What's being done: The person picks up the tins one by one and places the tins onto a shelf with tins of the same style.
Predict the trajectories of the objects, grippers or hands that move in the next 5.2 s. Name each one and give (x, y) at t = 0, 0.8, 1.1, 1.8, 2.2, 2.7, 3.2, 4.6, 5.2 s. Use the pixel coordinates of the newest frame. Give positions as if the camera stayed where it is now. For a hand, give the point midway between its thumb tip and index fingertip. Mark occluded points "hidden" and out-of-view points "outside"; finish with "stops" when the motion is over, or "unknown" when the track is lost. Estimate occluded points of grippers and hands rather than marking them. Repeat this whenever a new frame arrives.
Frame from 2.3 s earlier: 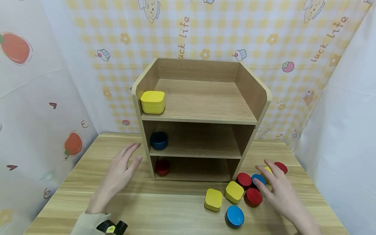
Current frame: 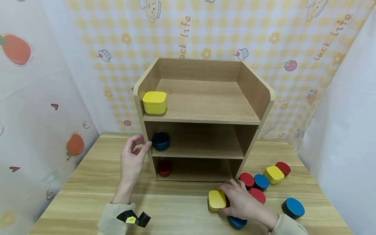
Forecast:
yellow square tin: (217, 200) (217, 187) (216, 182) (206, 154) (200, 128) (191, 107) (185, 104) stops
right hand: (216, 202) (216, 189) (215, 184) (204, 155) (197, 130) (188, 107) (183, 100) (185, 97) (224, 113)

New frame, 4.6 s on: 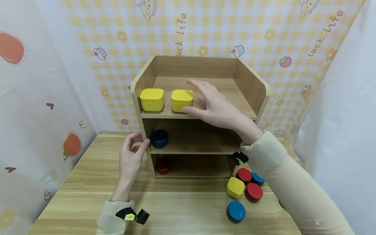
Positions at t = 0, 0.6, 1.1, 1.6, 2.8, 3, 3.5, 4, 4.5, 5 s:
yellow square tin: (270, 169) (270, 169) (270, 169) (270, 169) (270, 169) (269, 169) (268, 168) (269, 169) (273, 165) (278, 158)
right hand: (183, 94) (221, 109) (273, 141) (284, 148) (270, 169) (271, 169) (271, 169) (270, 170) (272, 167) (277, 160)

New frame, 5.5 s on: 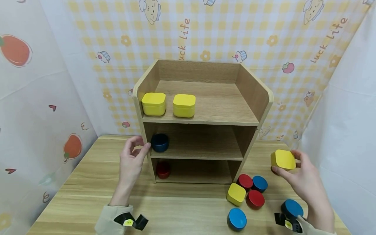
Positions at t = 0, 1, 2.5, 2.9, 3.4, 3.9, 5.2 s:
yellow square tin: (283, 161) (258, 159) (221, 110) (217, 107) stops
right hand: (282, 160) (255, 161) (216, 110) (212, 106) (210, 104) (211, 101) (244, 159)

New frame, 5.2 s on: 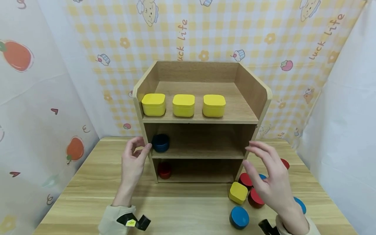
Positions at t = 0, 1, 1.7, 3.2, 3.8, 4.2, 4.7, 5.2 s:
yellow square tin: (238, 193) (237, 192) (237, 192) (237, 178) (237, 169) (241, 155) (245, 134) (246, 113)
right hand: (244, 157) (237, 192) (237, 195) (237, 181) (237, 171) (242, 158) (245, 136) (246, 114)

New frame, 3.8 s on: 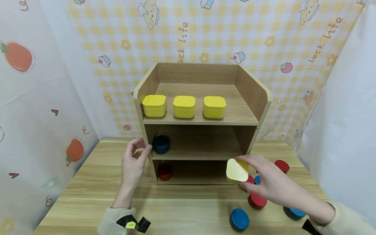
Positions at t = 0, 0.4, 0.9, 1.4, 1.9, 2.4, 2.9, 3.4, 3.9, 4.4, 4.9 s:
yellow square tin: (237, 170) (241, 157) (245, 135) (247, 114) (244, 112) (246, 110) stops
right hand: (237, 173) (242, 159) (246, 137) (246, 116) (245, 112) (246, 110) (247, 109) (243, 111) (255, 127) (258, 163) (253, 184)

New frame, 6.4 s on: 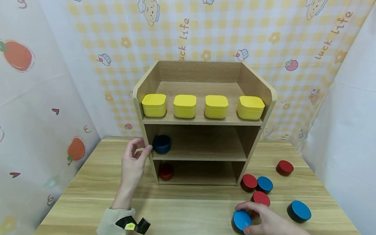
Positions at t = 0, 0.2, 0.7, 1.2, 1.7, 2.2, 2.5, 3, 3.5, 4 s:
blue round tin: (241, 222) (242, 222) (241, 223) (237, 216) (209, 195) (192, 179) (191, 165) (186, 148) (184, 144) (182, 147)
right hand: (239, 219) (239, 220) (239, 222) (234, 216) (207, 195) (190, 179) (189, 165) (185, 146) (181, 143) (178, 144)

